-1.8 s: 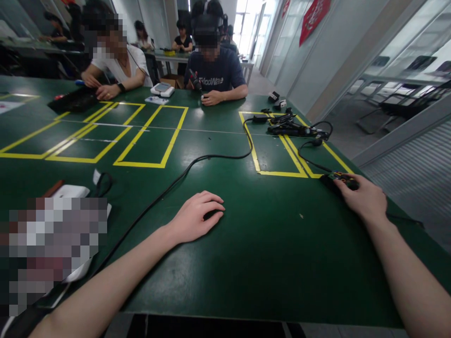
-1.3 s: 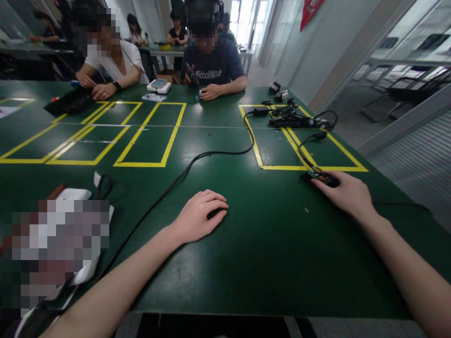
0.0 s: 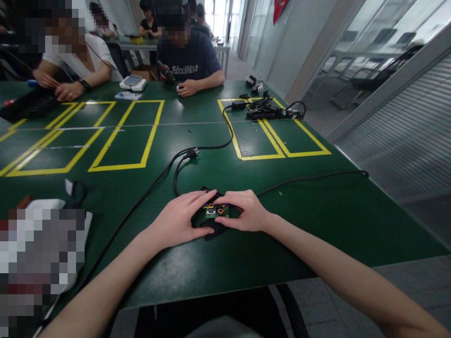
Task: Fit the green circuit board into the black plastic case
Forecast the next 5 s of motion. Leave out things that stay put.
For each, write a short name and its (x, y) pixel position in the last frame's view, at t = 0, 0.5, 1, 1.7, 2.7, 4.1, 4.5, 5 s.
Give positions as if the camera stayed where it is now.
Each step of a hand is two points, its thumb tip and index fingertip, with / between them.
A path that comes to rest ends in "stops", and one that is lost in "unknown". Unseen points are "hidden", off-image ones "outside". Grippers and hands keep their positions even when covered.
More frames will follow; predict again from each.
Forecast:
black plastic case bottom half: (214, 230) (216, 233) (213, 234) (214, 222) (212, 216) stops
left hand: (211, 229)/(217, 192) (209, 238)/(216, 191) (201, 207)/(203, 204) (201, 208)/(199, 210) (201, 203)/(204, 194) (195, 216)/(191, 220) (196, 219)/(192, 221) (195, 213)/(192, 216)
right hand: (216, 220)/(213, 207) (215, 212)/(213, 200) (214, 225)/(207, 192) (215, 212)/(209, 196) (226, 202)/(216, 196) (232, 210)/(230, 214) (232, 211)/(230, 215) (226, 215)/(227, 206)

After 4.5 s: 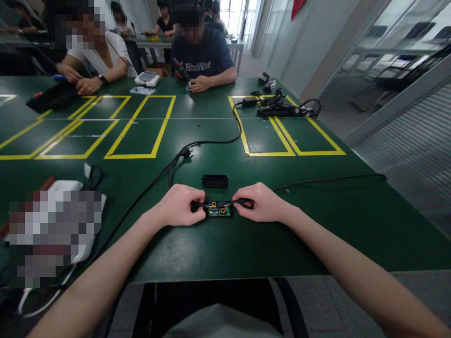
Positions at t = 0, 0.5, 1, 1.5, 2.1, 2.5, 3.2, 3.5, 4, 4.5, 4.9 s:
green circuit board with black power cord: (219, 209) (217, 202) stops
black plastic case lid: (215, 181) (215, 181) (215, 181) (215, 181) (215, 180) (216, 185) (216, 186) (216, 187) (216, 189) (216, 192) (216, 196)
left hand: (200, 209)/(196, 211) (199, 204)/(196, 207) (198, 200)/(196, 205) (199, 201)/(201, 205) (200, 188)/(206, 182) (204, 191)/(207, 194) (206, 195)/(209, 185) (206, 196)/(207, 186) (206, 197)/(210, 190) (200, 184)/(207, 195) (201, 183)/(207, 199)
right hand: (236, 205)/(234, 209) (229, 208)/(231, 201) (233, 197)/(231, 201) (232, 201)/(232, 204) (230, 190)/(220, 181) (230, 192)/(224, 193) (229, 194)/(221, 183) (229, 194)/(220, 184) (232, 188)/(222, 188) (231, 194)/(223, 193) (231, 203)/(223, 200)

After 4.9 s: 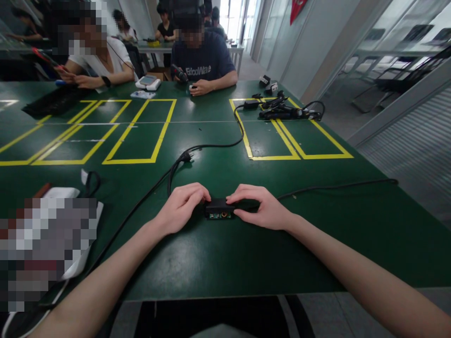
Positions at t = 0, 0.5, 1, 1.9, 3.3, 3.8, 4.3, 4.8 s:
black plastic case bottom half: (220, 218) (222, 214) (222, 212) (221, 208) (217, 211) (221, 208) (226, 207) (230, 204)
black plastic case lid: (219, 205) (222, 207) (222, 204) (221, 202) (217, 202) (221, 199) (226, 198) (230, 195)
left hand: (203, 189)/(208, 205) (218, 218)/(216, 208) (215, 214)/(222, 199) (220, 211)/(211, 206) (220, 214)/(215, 202) (223, 210)/(210, 201) (219, 198)/(215, 196) (224, 204)/(223, 188)
right hand: (234, 210)/(226, 206) (234, 216)/(227, 213) (229, 212)/(221, 201) (225, 211)/(221, 201) (223, 213)/(220, 198) (231, 204)/(222, 196) (224, 208)/(221, 193) (227, 205)/(222, 188)

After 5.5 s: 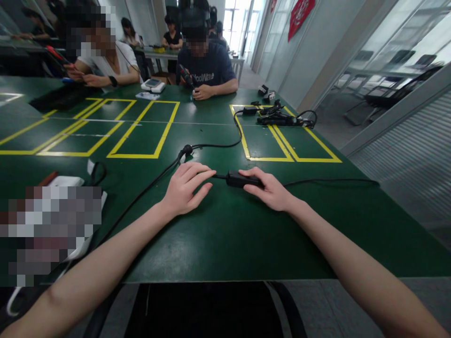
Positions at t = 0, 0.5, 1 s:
black plastic case bottom half: (242, 183) (318, 143) (360, 155)
black plastic case lid: (242, 177) (318, 138) (360, 150)
left hand: (209, 184)/(216, 175) (216, 190)/(214, 195) (219, 193)/(216, 199)
right hand: (243, 187)/(237, 177) (312, 142)/(320, 141) (351, 155)/(366, 142)

